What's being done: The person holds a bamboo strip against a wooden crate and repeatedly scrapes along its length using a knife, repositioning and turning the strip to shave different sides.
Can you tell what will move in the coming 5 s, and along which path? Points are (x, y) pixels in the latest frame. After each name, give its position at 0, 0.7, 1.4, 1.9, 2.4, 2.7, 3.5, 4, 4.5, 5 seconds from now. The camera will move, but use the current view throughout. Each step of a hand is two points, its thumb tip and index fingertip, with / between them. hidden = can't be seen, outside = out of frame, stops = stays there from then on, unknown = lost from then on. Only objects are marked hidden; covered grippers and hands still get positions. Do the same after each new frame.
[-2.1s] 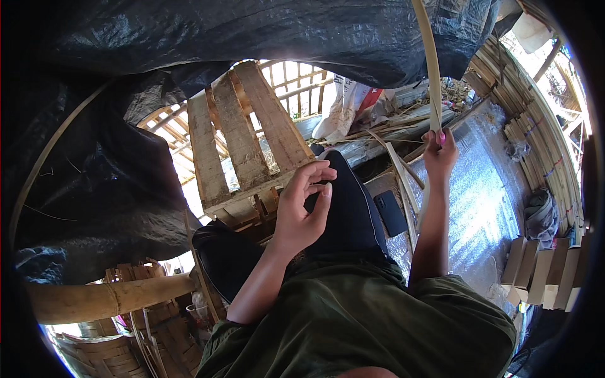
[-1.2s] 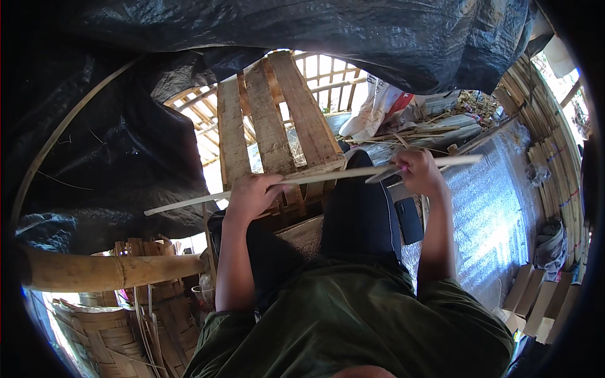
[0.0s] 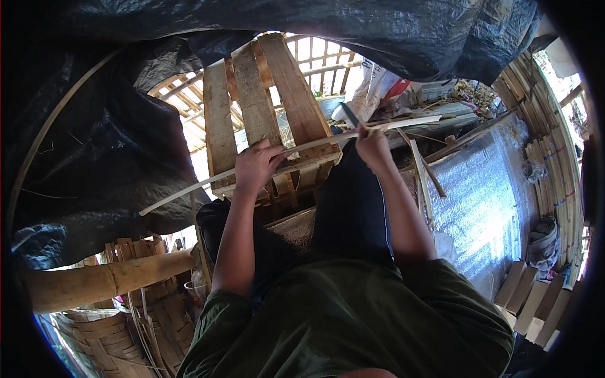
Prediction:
knife with pink handle: (354, 120) (374, 120) (357, 127) (357, 127) (341, 130) (339, 127) (370, 119) (384, 118) (384, 119) (376, 119)
right hand: (365, 122)/(365, 139) (370, 132)/(365, 149) (366, 133)/(360, 150) (369, 132)/(364, 148) (358, 131)/(357, 150) (350, 132)/(351, 147) (366, 124)/(366, 140) (381, 122)/(377, 140) stops

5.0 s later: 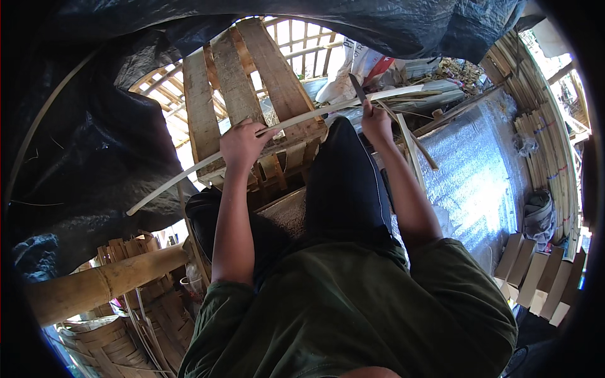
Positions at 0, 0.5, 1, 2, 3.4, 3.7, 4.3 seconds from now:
long pale bamboo strip: (279, 127) (281, 125) (282, 125) (290, 121) (286, 125) (282, 129) (272, 112)
knife with pink handle: (361, 94) (371, 97) (380, 97) (377, 98) (375, 80) (385, 75) (389, 62)
left hand: (279, 131)/(262, 131) (279, 131)/(262, 132) (278, 132)/(262, 133) (277, 131)/(257, 134) (274, 133)/(266, 131) (246, 155)/(240, 151) (238, 147)/(232, 140)
right hand: (368, 100)/(368, 115) (374, 104)/(371, 119) (381, 105)/(376, 120) (375, 112)/(369, 119) (351, 88)/(353, 86) (363, 81)/(366, 79) (379, 63)/(372, 64)

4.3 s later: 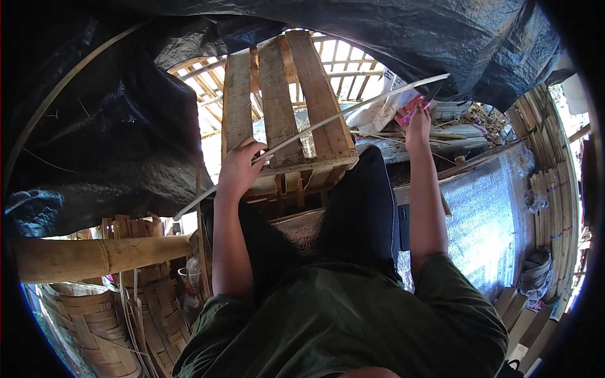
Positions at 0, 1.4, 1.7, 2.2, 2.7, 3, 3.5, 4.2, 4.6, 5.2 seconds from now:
knife with pink handle: (424, 102) (360, 102) (356, 105) (354, 103) (351, 104) (357, 103) (334, 112) (338, 110) (327, 108) (346, 93)
left hand: (268, 158)/(263, 149) (279, 144)/(271, 146) (280, 144)/(272, 148) (281, 146)/(272, 147) (281, 147)/(273, 148) (282, 146)/(272, 148) (282, 147)/(273, 148) (282, 146)/(274, 146) (281, 147)/(274, 146) (272, 162)/(266, 162)
right hand: (415, 102)/(408, 102) (358, 108)/(362, 120) (355, 107)/(362, 121) (349, 105)/(353, 120) (351, 106)/(357, 117) (358, 108)/(362, 121) (343, 115)/(348, 130) (335, 117)/(340, 130) (327, 113)/(337, 129) (339, 109)/(345, 116)

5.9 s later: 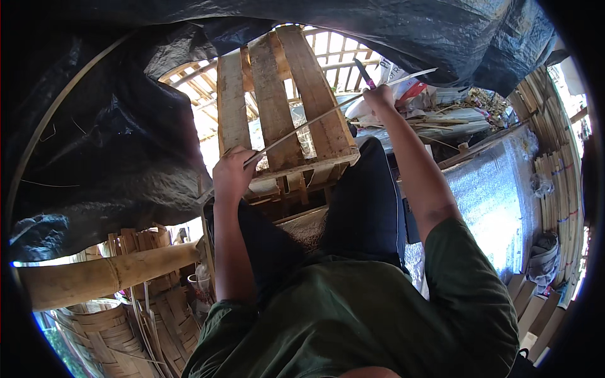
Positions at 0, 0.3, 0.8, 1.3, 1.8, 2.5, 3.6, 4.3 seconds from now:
knife with pink handle: (367, 77) (368, 88) (350, 97) (354, 94) (322, 106) (348, 98) (352, 99) (328, 106)
right hand: (364, 91)/(369, 97) (370, 92)/(373, 106) (353, 98)/(357, 111) (352, 97)/(356, 117) (329, 106)/(340, 120) (350, 100)/(355, 111) (352, 102)/(360, 114) (327, 111)/(336, 119)

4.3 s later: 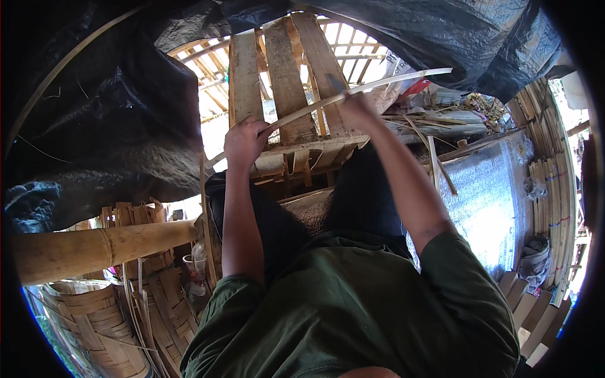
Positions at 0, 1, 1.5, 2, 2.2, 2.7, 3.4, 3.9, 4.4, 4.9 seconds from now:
long pale bamboo strip: (316, 106) (316, 107) (317, 106) (321, 103) (320, 104) (315, 107) (316, 105) (327, 109) (331, 107) (327, 110)
knife with pink handle: (340, 89) (370, 84) (358, 85) (360, 86) (354, 86) (339, 90) (335, 93) (360, 93) (335, 96) (322, 99)
right hand: (339, 93)/(347, 102) (368, 85)/(372, 99) (362, 88)/(365, 102) (363, 86)/(367, 103) (358, 89)/(361, 106) (351, 91)/(356, 107) (345, 94)/(351, 112) (367, 96)/(369, 109) (345, 96)/(351, 110) (332, 99)/(340, 113)

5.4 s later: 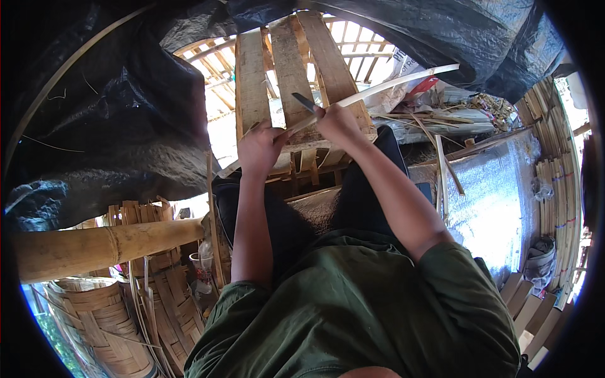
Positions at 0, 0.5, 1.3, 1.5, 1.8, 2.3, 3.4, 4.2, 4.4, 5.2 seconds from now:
knife with pink handle: (308, 104) (287, 110) (332, 98) (347, 94) (304, 108) (291, 114) (309, 106) (367, 89) (360, 92) (371, 86)
right hand: (322, 105)/(330, 121) (298, 115)/(307, 128) (343, 100)/(351, 115) (352, 94)/(360, 110) (316, 111)/(322, 127) (306, 116)/(314, 128) (328, 108)/(336, 120) (363, 94)/(367, 110) (364, 95)/(369, 111) (371, 90)/(376, 105)

